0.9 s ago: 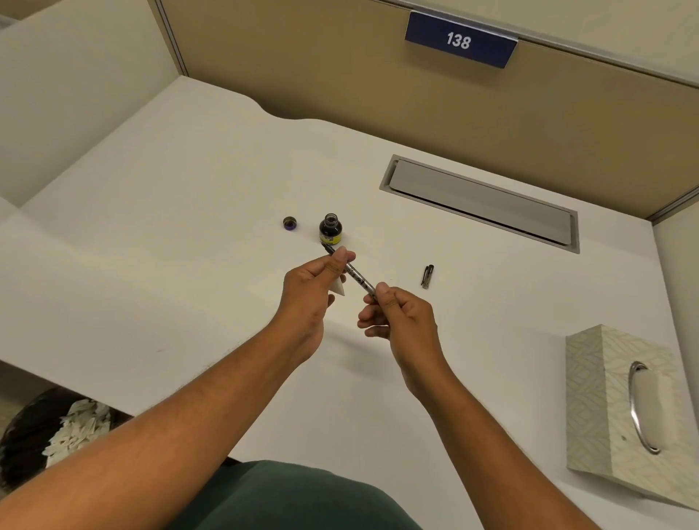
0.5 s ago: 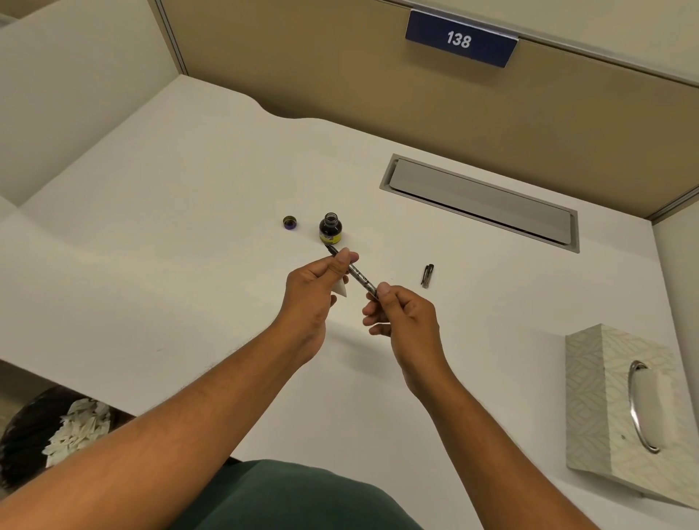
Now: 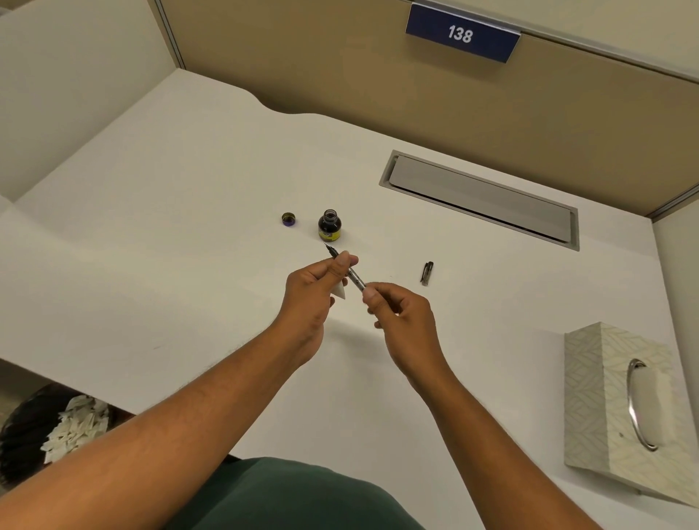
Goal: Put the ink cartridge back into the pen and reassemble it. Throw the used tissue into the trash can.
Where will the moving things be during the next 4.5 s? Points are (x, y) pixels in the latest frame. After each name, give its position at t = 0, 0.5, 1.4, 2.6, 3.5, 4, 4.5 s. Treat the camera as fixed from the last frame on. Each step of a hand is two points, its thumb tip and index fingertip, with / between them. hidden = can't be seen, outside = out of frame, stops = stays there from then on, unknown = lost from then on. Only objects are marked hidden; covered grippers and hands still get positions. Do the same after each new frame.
silver fountain pen: (352, 274) (360, 279) (395, 274) (395, 273) (395, 273) (395, 273) hidden
crumpled white tissue: (337, 290) (348, 294) (340, 273) (309, 263) (182, 314) outside outside
left hand: (349, 254)/(360, 260) (360, 259)/(372, 267) (332, 278)/(351, 256) (303, 265)/(313, 245) (173, 320)/(159, 308) outside outside
right hand: (371, 288)/(362, 287) (371, 294)/(367, 287) (395, 282)/(395, 280) (321, 267)/(320, 257) (188, 314)/(191, 294) outside outside

